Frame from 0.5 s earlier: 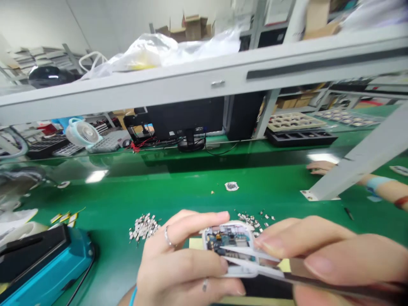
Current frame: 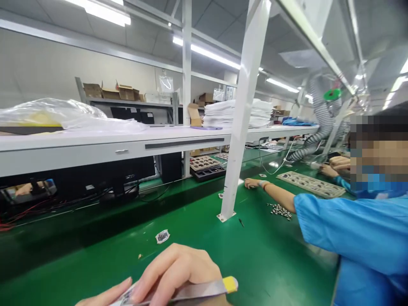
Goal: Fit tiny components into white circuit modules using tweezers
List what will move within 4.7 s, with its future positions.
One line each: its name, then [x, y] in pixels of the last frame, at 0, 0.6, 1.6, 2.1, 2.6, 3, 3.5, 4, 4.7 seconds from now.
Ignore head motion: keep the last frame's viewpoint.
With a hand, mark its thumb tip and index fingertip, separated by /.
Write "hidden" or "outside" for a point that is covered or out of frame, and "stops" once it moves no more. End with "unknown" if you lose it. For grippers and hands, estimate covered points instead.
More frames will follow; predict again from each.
white-tipped metal tweezers: [188, 292] [246, 217] [248, 218] [234, 222] outside outside outside outside outside
right hand: outside [233, 218]/[234, 197] [224, 211]/[216, 195] [214, 224]/[220, 213] outside outside outside outside outside

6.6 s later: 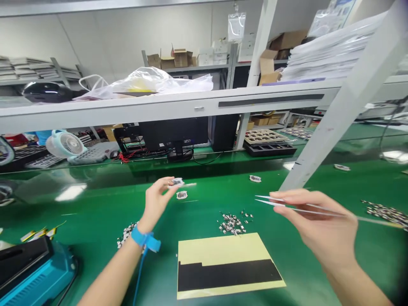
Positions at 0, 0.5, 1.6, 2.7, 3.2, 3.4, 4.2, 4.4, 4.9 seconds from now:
white-tipped metal tweezers: [325, 211] [297, 211] [245, 228] [251, 241] [246, 238] [248, 242] [248, 241] [249, 245] [250, 246]
white circuit module: [176, 183] [161, 194] stops
white circuit module: [182, 195] [182, 195] [219, 235] [220, 241] [221, 238] [221, 239] [221, 240] stops
left hand: [176, 186]/[173, 186] [165, 189]/[164, 184] [221, 245]/[213, 217] [221, 251]/[218, 248] [222, 248]/[217, 248] [223, 250]/[218, 249] [221, 252]/[218, 252] [221, 252]/[219, 253] [223, 256]/[219, 251]
right hand: [268, 206]/[278, 202] [277, 206]/[278, 204] [226, 241]/[228, 233] [233, 254]/[233, 242] [230, 249]/[231, 237] [231, 253]/[229, 240] [231, 255]/[230, 242] [230, 256]/[228, 244] [231, 257]/[231, 245]

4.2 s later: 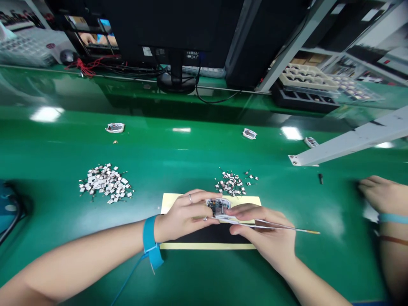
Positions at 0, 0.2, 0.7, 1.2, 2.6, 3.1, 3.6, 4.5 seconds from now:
white-tipped metal tweezers: [266, 224] [266, 230] [270, 235] [268, 240] [270, 239] [270, 239] [272, 272] [268, 245]
white circuit module: [219, 207] [217, 208] [216, 210] [218, 213] stops
left hand: [217, 223]/[213, 221] [217, 223]/[213, 222] [218, 227]/[213, 220] [220, 231]/[215, 221] stops
right hand: [230, 230]/[237, 221] [229, 229]/[234, 223] [232, 235]/[239, 228] [234, 236]/[235, 235] [233, 240]/[237, 237] [233, 238]/[237, 237] [232, 248]/[233, 247] [235, 239]/[236, 238]

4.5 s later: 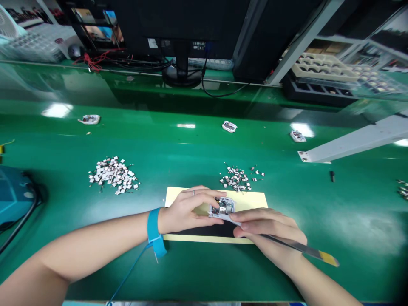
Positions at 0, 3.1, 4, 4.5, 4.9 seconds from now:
white circuit module: [222, 207] [189, 185] stops
left hand: [223, 226]/[220, 209] [181, 170]/[179, 151] [180, 171]/[183, 159] [184, 182]/[194, 177] [201, 206]/[211, 205]

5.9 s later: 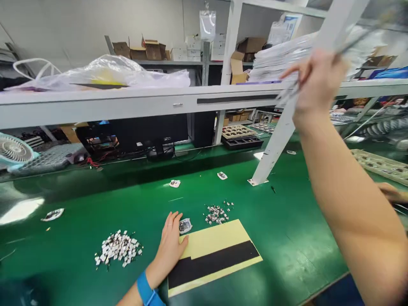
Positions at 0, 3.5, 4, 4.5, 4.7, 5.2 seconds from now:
white-tipped metal tweezers: [335, 55] [212, 240] [213, 242] [215, 232] [223, 210] [240, 199]
white circuit module: [184, 226] [184, 226] [184, 226] [183, 222] [181, 222] [198, 200]
white circuit module: [175, 184] [160, 187] [181, 209] stops
left hand: [182, 233]/[184, 215] [155, 190]/[162, 181] [185, 212]/[186, 201] [186, 230]/[186, 218] [186, 227]/[184, 216] [201, 218]/[197, 198]
right hand: [307, 61]/[277, 84] [209, 257]/[214, 256] [210, 252]/[216, 256] [214, 239]/[210, 236] [217, 220]/[217, 215] [225, 208]/[231, 196]

